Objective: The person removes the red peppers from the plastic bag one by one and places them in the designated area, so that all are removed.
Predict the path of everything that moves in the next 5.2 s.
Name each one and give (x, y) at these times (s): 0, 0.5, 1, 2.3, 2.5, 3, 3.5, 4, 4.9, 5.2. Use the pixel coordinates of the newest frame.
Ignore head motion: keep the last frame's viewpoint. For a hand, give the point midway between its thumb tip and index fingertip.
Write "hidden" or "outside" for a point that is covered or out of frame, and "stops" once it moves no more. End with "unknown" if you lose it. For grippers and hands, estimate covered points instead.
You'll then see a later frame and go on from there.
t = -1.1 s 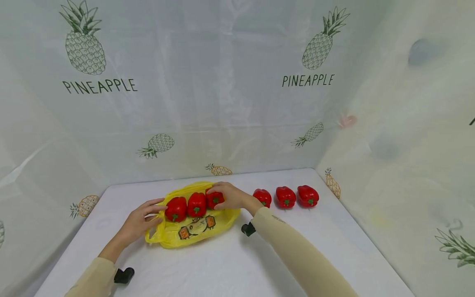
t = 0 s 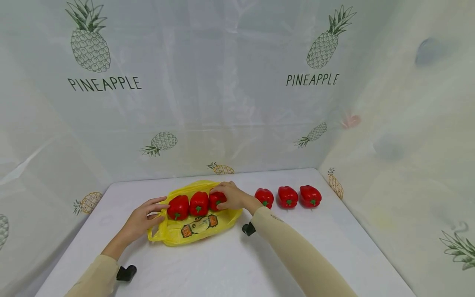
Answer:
red bell pepper: (217, 201) (218, 204) (219, 208) (247, 206) (253, 209) (264, 220) (270, 223) stops
right hand: (213, 202) (211, 206) (213, 209) (242, 208) (249, 212) (262, 222) (268, 224) (270, 227) (272, 224) (269, 219)

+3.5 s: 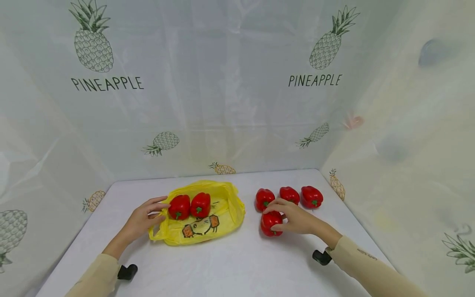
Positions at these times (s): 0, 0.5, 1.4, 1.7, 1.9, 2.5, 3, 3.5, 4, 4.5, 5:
right hand: (269, 225) (271, 228) (273, 225) (271, 220) (262, 216) (226, 207) (209, 203) (203, 202) (199, 204) (196, 204) (196, 208)

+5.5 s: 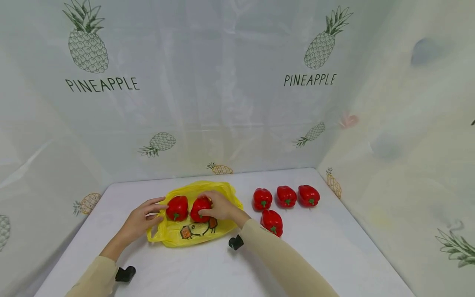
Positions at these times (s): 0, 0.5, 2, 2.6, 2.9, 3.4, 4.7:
red bell pepper: (201, 209) (206, 207) (272, 192) (292, 201) (296, 206) (296, 213) (297, 221)
right hand: (196, 207) (200, 206) (272, 192) (294, 201) (298, 206) (298, 214) (299, 222)

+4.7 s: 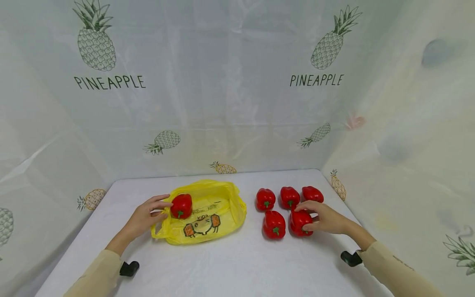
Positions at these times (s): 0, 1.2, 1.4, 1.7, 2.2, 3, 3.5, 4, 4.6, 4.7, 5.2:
red bell pepper: (181, 206) (181, 206) (181, 206) (181, 206) (181, 206) (181, 206) (181, 206) (183, 207) (186, 209) (187, 210) (193, 211)
right hand: (303, 223) (297, 213) (287, 210) (266, 203) (232, 202) (197, 203) (184, 206) (180, 208) (183, 211) (183, 211) (190, 212)

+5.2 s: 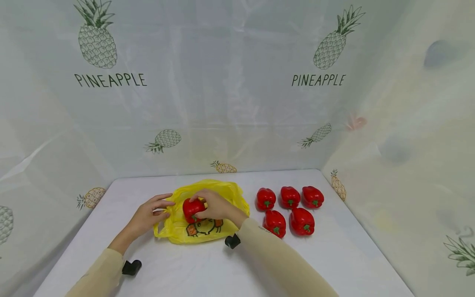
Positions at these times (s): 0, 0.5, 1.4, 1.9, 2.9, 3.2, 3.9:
red bell pepper: (194, 210) (206, 204) (248, 196) (271, 193) (314, 196) (320, 200) (326, 212)
right hand: (191, 211) (205, 206) (249, 199) (274, 196) (318, 199) (324, 203) (329, 215)

